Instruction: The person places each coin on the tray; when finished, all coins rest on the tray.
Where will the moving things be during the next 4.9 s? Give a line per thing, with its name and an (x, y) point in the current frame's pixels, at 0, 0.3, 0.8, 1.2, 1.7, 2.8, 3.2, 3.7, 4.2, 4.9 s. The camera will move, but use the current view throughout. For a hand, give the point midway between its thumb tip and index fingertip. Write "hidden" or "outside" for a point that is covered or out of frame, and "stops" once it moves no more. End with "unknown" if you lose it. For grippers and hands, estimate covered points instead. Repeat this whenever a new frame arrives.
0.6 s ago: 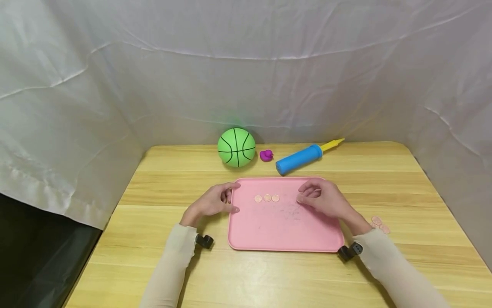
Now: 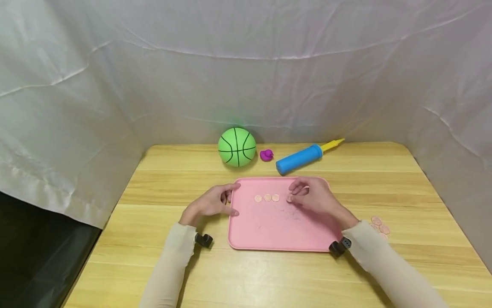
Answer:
right hand: (291, 195) (288, 194) (287, 191) (294, 189) (308, 195) (351, 197) (360, 205) (373, 215) (371, 212) (371, 210)

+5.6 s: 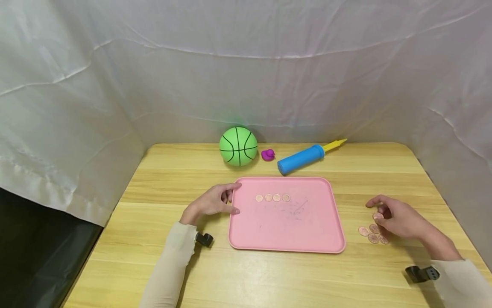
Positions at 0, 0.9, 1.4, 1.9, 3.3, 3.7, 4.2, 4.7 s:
copper coin: (377, 216) (369, 214) (356, 209) (341, 207) (297, 199) stops
right hand: (371, 213) (368, 213) (356, 208) (342, 204) (298, 197) (297, 195) (295, 194) (304, 195)

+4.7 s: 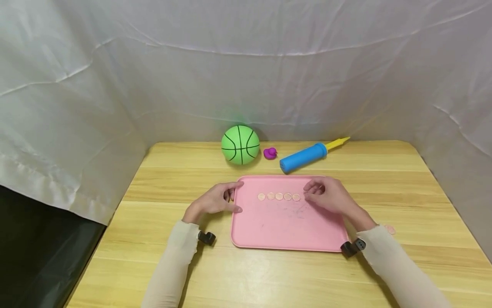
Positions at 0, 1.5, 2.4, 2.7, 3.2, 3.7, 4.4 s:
copper coin: (378, 228) (378, 228) (376, 225) (377, 219) (377, 218) (370, 216) (339, 203)
right hand: (307, 194) (365, 202) (373, 218) (372, 214) (371, 217) (369, 216) (341, 202)

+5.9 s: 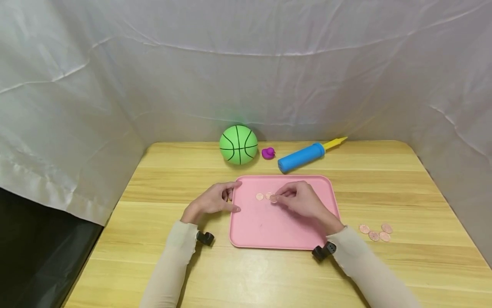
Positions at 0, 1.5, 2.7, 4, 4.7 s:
copper coin: (273, 199) (260, 205) stops
right hand: (276, 199) (280, 202) (340, 203) (359, 222) (358, 225)

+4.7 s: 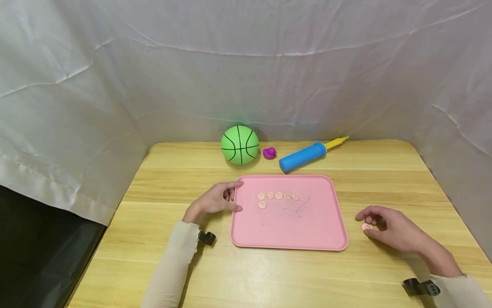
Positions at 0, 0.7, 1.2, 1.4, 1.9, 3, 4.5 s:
copper coin: (367, 227) (363, 225) (347, 219) (339, 218) (319, 214) (277, 202) (270, 203)
right hand: (360, 225) (359, 227) (347, 220) (340, 218) (320, 213) (277, 201) (292, 198)

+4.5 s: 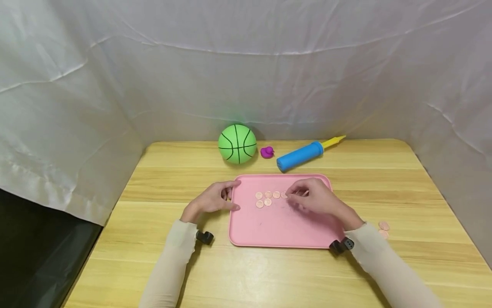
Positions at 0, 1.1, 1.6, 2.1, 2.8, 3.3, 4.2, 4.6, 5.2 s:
copper coin: (384, 226) (384, 226) (384, 226) (384, 226) (384, 226) (383, 224) (363, 212) (345, 207) (324, 195)
right hand: (290, 197) (335, 203) (353, 211) (378, 224) (383, 224) (380, 221) (365, 211) (351, 205) (329, 192)

